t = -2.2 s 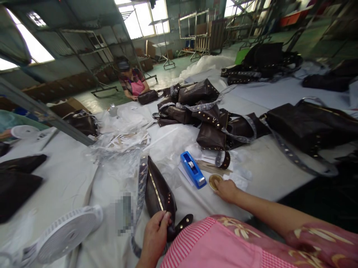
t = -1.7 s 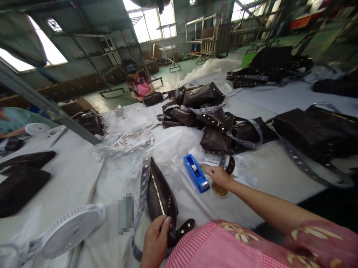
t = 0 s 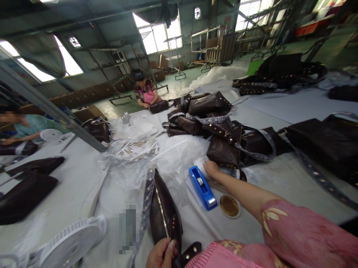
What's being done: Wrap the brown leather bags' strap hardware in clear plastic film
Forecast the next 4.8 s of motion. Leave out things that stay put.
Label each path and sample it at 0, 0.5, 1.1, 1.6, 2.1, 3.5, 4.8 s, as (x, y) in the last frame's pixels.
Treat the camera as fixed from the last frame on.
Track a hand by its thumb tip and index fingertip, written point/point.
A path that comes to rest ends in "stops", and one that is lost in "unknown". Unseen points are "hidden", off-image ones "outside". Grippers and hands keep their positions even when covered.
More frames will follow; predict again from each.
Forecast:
small piece of translucent wrapping film: (200, 163) (196, 169) (191, 180) (170, 237) (170, 234) (171, 220) (173, 237)

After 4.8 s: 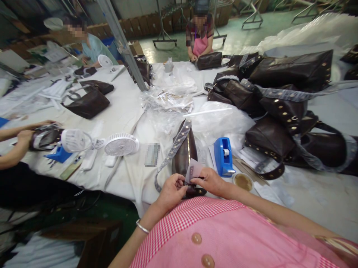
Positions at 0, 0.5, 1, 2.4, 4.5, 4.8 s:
brown leather bag with gold zipper and studded strap: (185, 153) (186, 154) (185, 155) (185, 154) (167, 161) (169, 162)
small piece of translucent wrapping film: (194, 171) (191, 180) (182, 199) (184, 184) hidden hidden
left hand: (186, 188)/(186, 181) (184, 188)/(185, 177) (187, 186)/(184, 194) (184, 188)/(182, 191) (163, 195)/(164, 199) unknown
right hand: (192, 180)/(191, 183) (190, 185)/(189, 183) (185, 190)/(187, 190) (187, 184)/(185, 184) unknown

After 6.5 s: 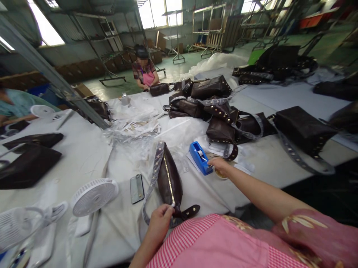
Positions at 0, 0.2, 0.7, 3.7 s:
brown leather bag with gold zipper and studded strap: (169, 181) (168, 181) (168, 179) (162, 187)
left hand: (171, 207)/(175, 214) (171, 207)/(175, 214) (171, 208)/(175, 213) (172, 218)/(172, 224)
right hand: (208, 164)/(208, 165) (212, 164)/(212, 166) (216, 173)/(216, 174) (173, 211)/(164, 209)

